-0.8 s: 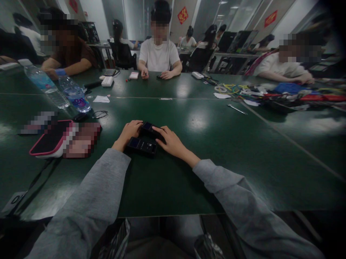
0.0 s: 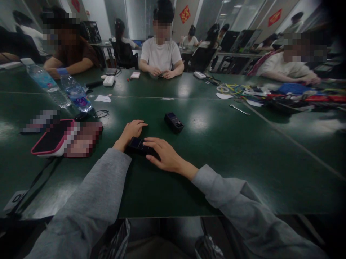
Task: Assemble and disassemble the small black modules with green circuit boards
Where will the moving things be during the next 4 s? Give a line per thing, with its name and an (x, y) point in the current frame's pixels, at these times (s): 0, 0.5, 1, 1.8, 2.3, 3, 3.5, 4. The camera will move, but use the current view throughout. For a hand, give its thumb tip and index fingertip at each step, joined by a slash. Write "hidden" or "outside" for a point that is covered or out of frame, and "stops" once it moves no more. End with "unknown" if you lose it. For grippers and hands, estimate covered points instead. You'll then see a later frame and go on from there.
black module casing: (141, 146) (150, 136) (157, 127) (155, 127) (155, 126) (150, 121) (150, 120) (166, 130)
left hand: (141, 127)/(147, 125) (140, 129)/(147, 125) (141, 127)/(147, 125) (141, 128)/(147, 125) (156, 129)/(159, 125) (154, 129)/(157, 120) (154, 130)/(156, 120) (166, 139)/(168, 135)
right hand: (148, 157)/(142, 144) (154, 145)/(151, 136) (159, 138)/(157, 126) (166, 136)/(158, 128) (168, 133)/(160, 127) (175, 130)/(177, 116) (173, 131)/(173, 118) (175, 131)/(174, 118)

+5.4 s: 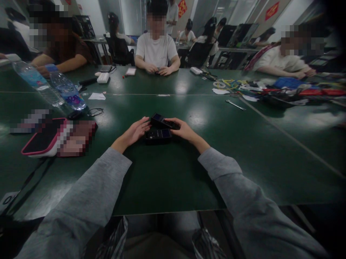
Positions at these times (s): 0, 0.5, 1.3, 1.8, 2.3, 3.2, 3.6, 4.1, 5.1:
black module casing: (164, 122) (164, 122) (162, 122) (160, 123) (157, 122) (159, 123) (160, 122) (159, 122) (162, 119)
left hand: (145, 116)/(152, 117) (151, 124)/(152, 120) (151, 122)/(148, 119) (152, 121)/(145, 120) (151, 122)/(143, 120) (153, 123)/(146, 118) (154, 121)/(150, 118) (154, 121)/(151, 119) (154, 120)/(160, 122)
right hand: (169, 131)/(165, 120) (169, 132)/(166, 120) (165, 131)/(163, 117) (164, 132)/(161, 118) (166, 124)/(164, 117) (165, 125)/(166, 120) (166, 124)/(167, 119) (166, 125)/(165, 119) (168, 119)/(169, 118)

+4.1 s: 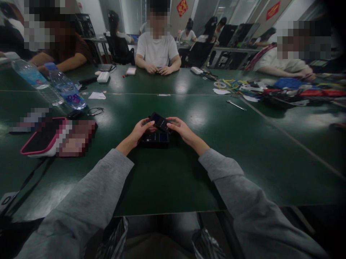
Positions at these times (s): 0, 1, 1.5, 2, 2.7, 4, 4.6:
black module casing: (160, 122) (163, 119) (152, 123) (150, 122) (153, 125) (182, 111) (183, 111)
left hand: (155, 121)/(152, 118) (155, 120)/(160, 122) (147, 114)/(157, 119) (144, 114)/(153, 118) (143, 114)/(153, 119) (142, 113)/(153, 118) (141, 114)/(153, 118)
right hand: (167, 125)/(166, 119) (169, 119)/(169, 118) (155, 124)/(158, 124) (158, 125)/(158, 119) (154, 132)/(152, 119) (179, 117)/(185, 107) (170, 118)/(168, 109)

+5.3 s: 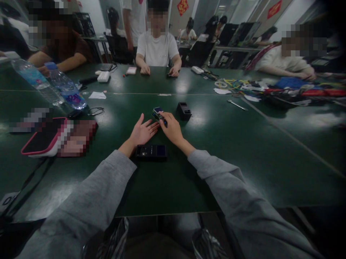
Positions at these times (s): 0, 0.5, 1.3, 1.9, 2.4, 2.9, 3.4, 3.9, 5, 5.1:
black module casing: (151, 152) (151, 152) (149, 152) (159, 134) (162, 130) (159, 130) (159, 131) (158, 128) (153, 119) (152, 120)
green circuit board with small screen: (159, 116) (169, 111) stops
left hand: (143, 113)/(155, 117) (144, 113)/(152, 117) (143, 113)/(153, 116) (151, 119)/(156, 119) (160, 132)/(162, 123) (162, 136)/(160, 122) (162, 134)/(158, 118) (162, 130)/(155, 116) (151, 121)/(147, 116) (152, 121)/(149, 117)
right hand: (162, 121)/(159, 112) (166, 116)/(169, 107) (148, 157)/(146, 143) (160, 137)/(166, 123) (164, 133)/(168, 124) (164, 132)/(167, 122) (163, 130)/(166, 123) (163, 129)/(166, 121) (154, 128)/(157, 118) (154, 127)/(157, 118)

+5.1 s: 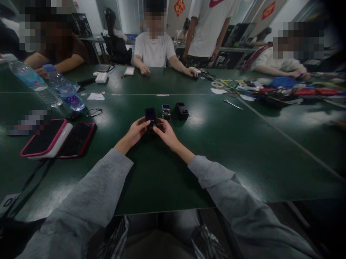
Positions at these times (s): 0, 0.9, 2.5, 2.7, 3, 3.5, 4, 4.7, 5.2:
black module casing: (151, 120) (142, 121) (151, 114) stops
left hand: (150, 122)/(148, 117) (134, 111)/(144, 116) unknown
right hand: (153, 127)/(155, 119) (143, 130)/(144, 113) (159, 131)/(158, 122) (159, 131)/(157, 122) (159, 131)/(157, 123) (165, 125)/(161, 114) (168, 125)/(164, 114) (166, 126)/(164, 113) (183, 118)/(183, 109)

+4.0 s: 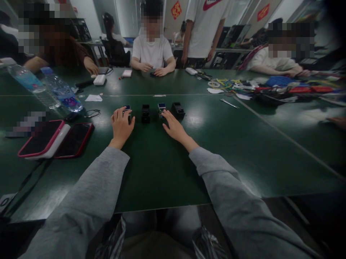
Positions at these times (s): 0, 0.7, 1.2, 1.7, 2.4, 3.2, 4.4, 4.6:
left hand: (134, 118)/(133, 112) (137, 121)/(137, 111) (140, 123)/(144, 116) (141, 124)/(145, 115) (133, 120)/(137, 115) (134, 120)/(138, 115) (137, 123)/(144, 115) (136, 122)/(142, 113)
right hand: (164, 124)/(160, 113) (163, 125)/(160, 113) (179, 117)/(179, 109) (176, 118)/(176, 108) (165, 124)/(163, 113) (166, 123)/(165, 111) (174, 118)/(173, 111) (174, 118)/(173, 111)

